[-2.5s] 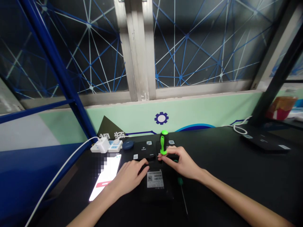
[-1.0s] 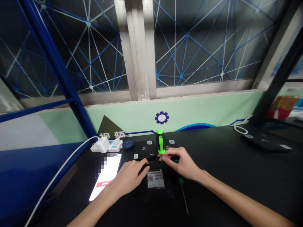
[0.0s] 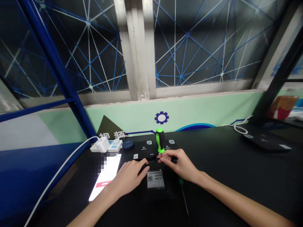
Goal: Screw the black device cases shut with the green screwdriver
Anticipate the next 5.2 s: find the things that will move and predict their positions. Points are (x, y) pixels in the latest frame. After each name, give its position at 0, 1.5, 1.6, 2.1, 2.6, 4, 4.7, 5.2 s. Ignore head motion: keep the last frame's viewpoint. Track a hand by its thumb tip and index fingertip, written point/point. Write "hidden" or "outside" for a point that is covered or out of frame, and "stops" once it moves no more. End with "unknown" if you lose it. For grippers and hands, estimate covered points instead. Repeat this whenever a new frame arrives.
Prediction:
bright green and black screwdriver: (161, 144) (160, 144) (160, 144) (161, 144) (161, 145) (169, 139) (168, 140) (167, 142)
right hand: (160, 159)/(158, 161) (161, 158)/(159, 160) (161, 159)/(160, 160) (161, 158)/(159, 161) (161, 158)/(159, 161) (164, 153)/(164, 155) (163, 155)/(164, 159) (165, 155)/(166, 159)

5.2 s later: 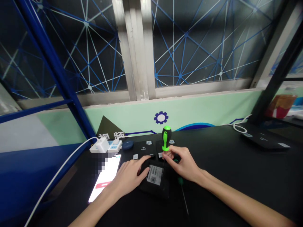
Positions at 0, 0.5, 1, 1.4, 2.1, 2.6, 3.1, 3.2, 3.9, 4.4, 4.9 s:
left hand: (148, 167)/(151, 158) (149, 168)/(149, 165) (150, 170)/(151, 154) stops
right hand: (164, 155)/(165, 159) (165, 156)/(166, 160) (164, 155)/(165, 159) (163, 153)/(161, 154) (163, 153)/(160, 153) (162, 154)/(162, 154) (162, 153)/(160, 152) (164, 152)/(160, 152) (162, 152)/(165, 156) (164, 150)/(162, 157) (165, 151)/(161, 157)

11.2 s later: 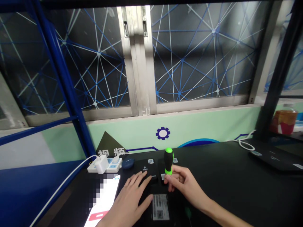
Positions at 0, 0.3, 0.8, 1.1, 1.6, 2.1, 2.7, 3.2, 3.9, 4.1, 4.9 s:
right hand: (165, 178)/(166, 182) (169, 171)/(166, 183) (166, 174)/(166, 180) (167, 173)/(165, 179) (166, 176)/(161, 175) (164, 177)/(164, 178) (168, 173)/(162, 176) stops

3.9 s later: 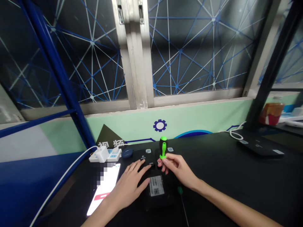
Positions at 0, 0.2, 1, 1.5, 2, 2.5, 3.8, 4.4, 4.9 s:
left hand: (149, 179)/(151, 165) (149, 179)/(152, 165) (149, 180)/(152, 165) (149, 180)/(151, 165) (149, 180)/(151, 166) (149, 180)/(151, 166) (149, 180)/(153, 170) (150, 180)/(152, 170) (149, 181)/(150, 172)

